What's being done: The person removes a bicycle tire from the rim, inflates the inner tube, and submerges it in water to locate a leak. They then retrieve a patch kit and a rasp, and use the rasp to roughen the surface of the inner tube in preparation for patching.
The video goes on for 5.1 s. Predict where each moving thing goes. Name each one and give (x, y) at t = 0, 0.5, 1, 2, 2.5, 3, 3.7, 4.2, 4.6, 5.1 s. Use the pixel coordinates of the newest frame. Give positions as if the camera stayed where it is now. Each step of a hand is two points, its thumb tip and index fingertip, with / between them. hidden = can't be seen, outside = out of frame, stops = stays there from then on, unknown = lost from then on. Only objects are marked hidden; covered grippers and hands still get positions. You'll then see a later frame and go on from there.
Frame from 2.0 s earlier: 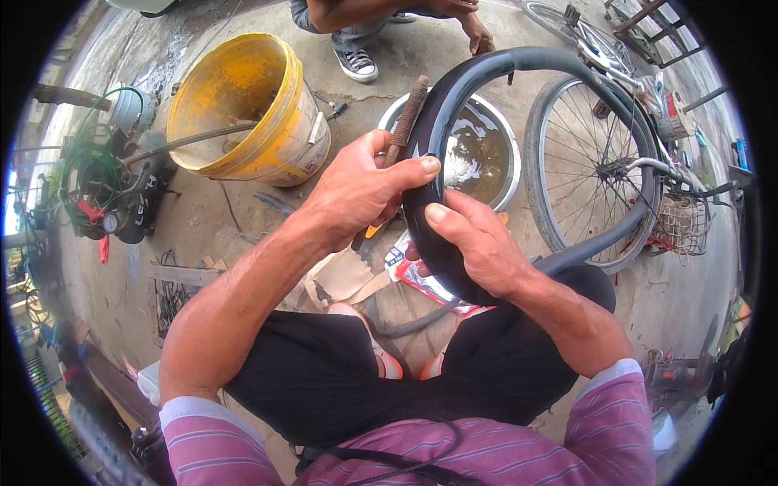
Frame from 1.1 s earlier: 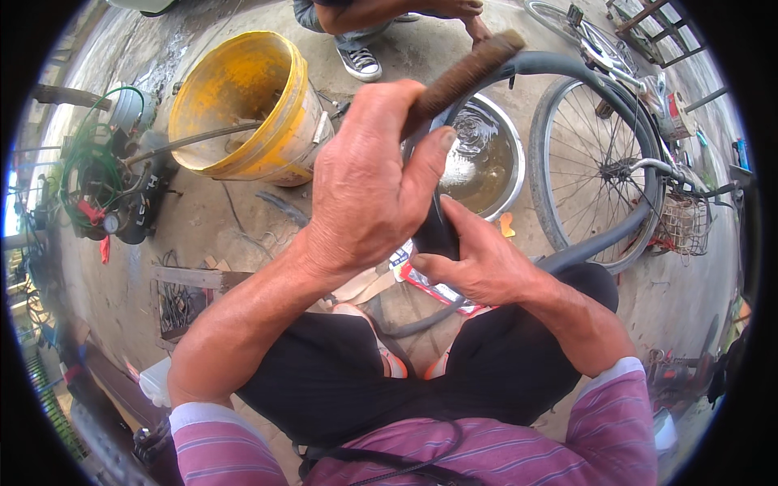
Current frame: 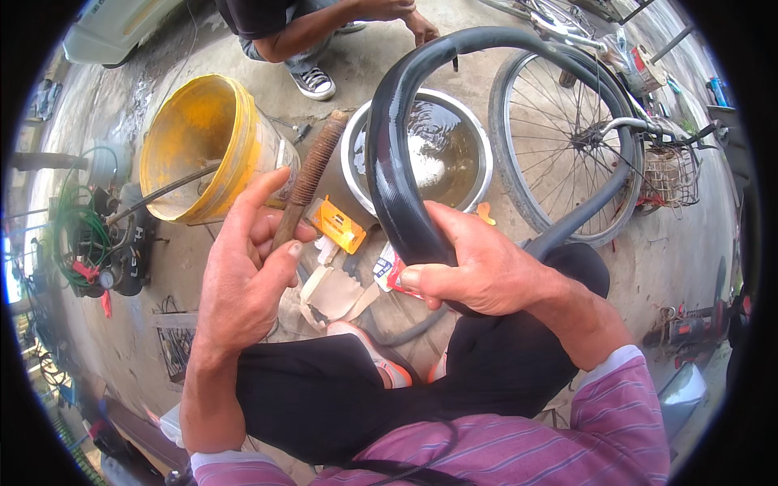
black bicycle inner tube: (425, 56) (427, 50) (428, 45) (419, 64) (423, 48) (424, 43) (422, 52) (418, 53) (418, 57) (411, 70)
rusty brown rasp: (309, 179) (312, 211) (374, 251) (395, 242) (359, 224) (374, 242) (390, 227) (390, 236) (399, 236) (406, 216)
left hand: (289, 249)/(277, 175) (289, 285)/(285, 212) (325, 311)/(345, 258) (338, 296)/(373, 253) (311, 295)/(322, 244) (323, 300)/(348, 254) (336, 285)/(365, 242) (338, 291)/(369, 245) (342, 292)/(377, 244) (348, 277)/(375, 233)
right hand: (407, 280)/(393, 239) (405, 274)/(389, 242) (398, 264)/(392, 241) (398, 271)/(393, 258) (403, 262)/(401, 237) (403, 259)/(397, 224) (398, 259)/(392, 230) (400, 256)/(393, 232) (396, 259)/(393, 240) (391, 260)/(386, 238)

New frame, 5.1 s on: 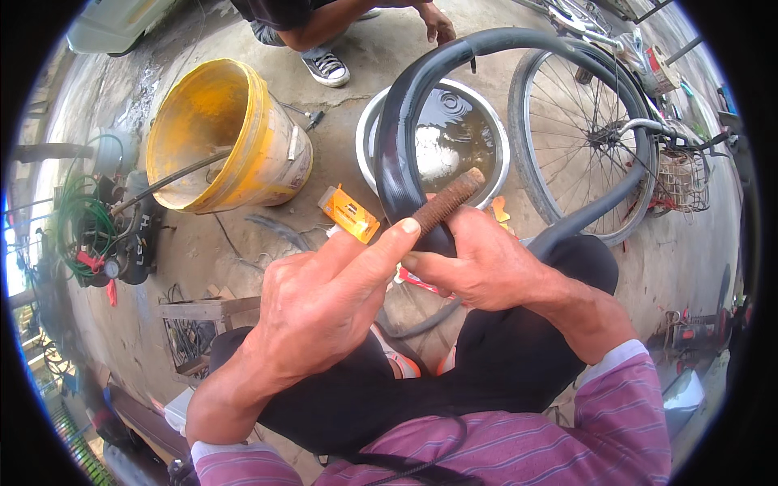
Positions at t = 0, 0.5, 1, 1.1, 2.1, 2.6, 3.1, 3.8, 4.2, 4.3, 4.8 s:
black bicycle inner tube: (440, 61) (444, 38) (438, 63) (440, 60) (454, 36) (449, 42) (443, 66) (431, 43) (448, 37) stops
rusty brown rasp: (433, 213) (407, 220) (419, 217) (430, 198) (422, 211) (412, 225) (434, 207) (367, 186) (386, 205) (397, 214) (411, 215)
left hand: (370, 273)/(401, 229) (356, 278)/(387, 230) (361, 273)/(395, 229) (362, 260)/(397, 214) (364, 274)/(396, 226) (365, 280)/(396, 233) (374, 269)/(406, 221) (332, 272)/(334, 200) (327, 285)/(345, 222) (336, 288)/(358, 231) (358, 277)/(390, 228)
right hand: (416, 258)/(409, 233) (424, 245)/(421, 219) (418, 255)/(413, 222) (416, 254)/(412, 217) (423, 245)/(416, 212) (422, 240)/(417, 216) (413, 249)/(409, 220) (420, 231)/(419, 201) (426, 232)/(425, 193) (428, 227)/(422, 191) (435, 230)/(423, 206)

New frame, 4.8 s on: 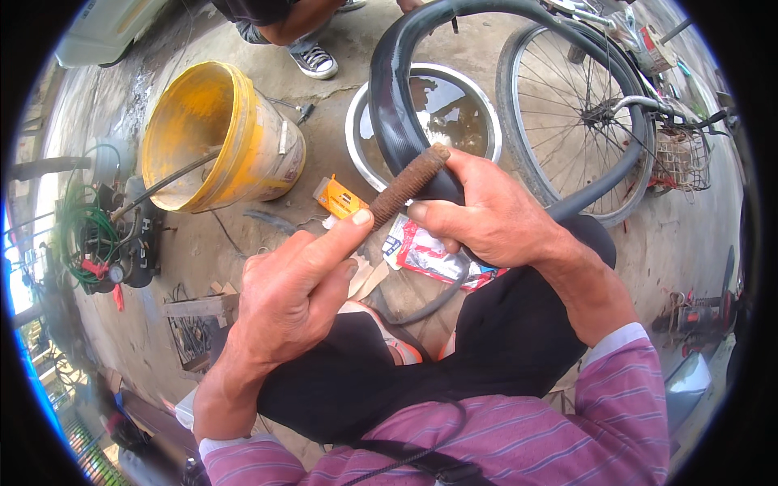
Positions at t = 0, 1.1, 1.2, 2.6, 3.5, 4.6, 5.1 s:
black bicycle inner tube: (423, 17) (407, 28) (407, 33) (421, 25) (416, 17) (413, 37) (423, 3)
rusty brown rasp: (391, 199) (392, 197) (398, 193) (413, 180) (398, 193) (402, 186) (351, 170)
left hand: (343, 264)/(369, 213) (344, 258)/(370, 209) (347, 255)/(374, 206) (357, 253)/(382, 200) (351, 256)/(371, 205) (350, 255)/(369, 206) (306, 260)/(305, 201)
right hand: (416, 213)/(406, 190) (401, 217)/(396, 202) (399, 220)/(395, 204) (399, 214)/(397, 195) (403, 208)/(402, 195) (395, 216)/(397, 193) (406, 215)/(397, 162)

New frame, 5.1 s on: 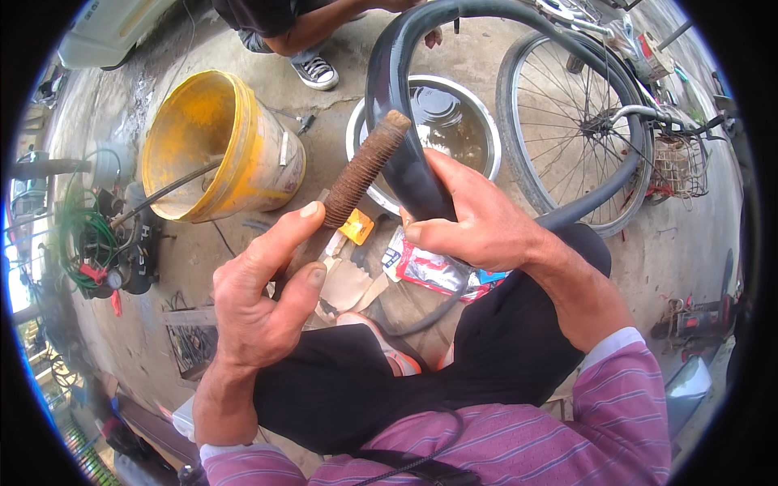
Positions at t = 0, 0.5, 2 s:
black bicycle inner tube: (425, 17) (424, 16) (422, 35)
rusty brown rasp: (353, 185) (377, 204) (414, 200)
left hand: (308, 274)/(307, 215) (329, 272)/(344, 224) (349, 263)/(384, 219)
right hand: (408, 230)/(399, 176) (413, 213)/(394, 182) (409, 233)/(398, 215)

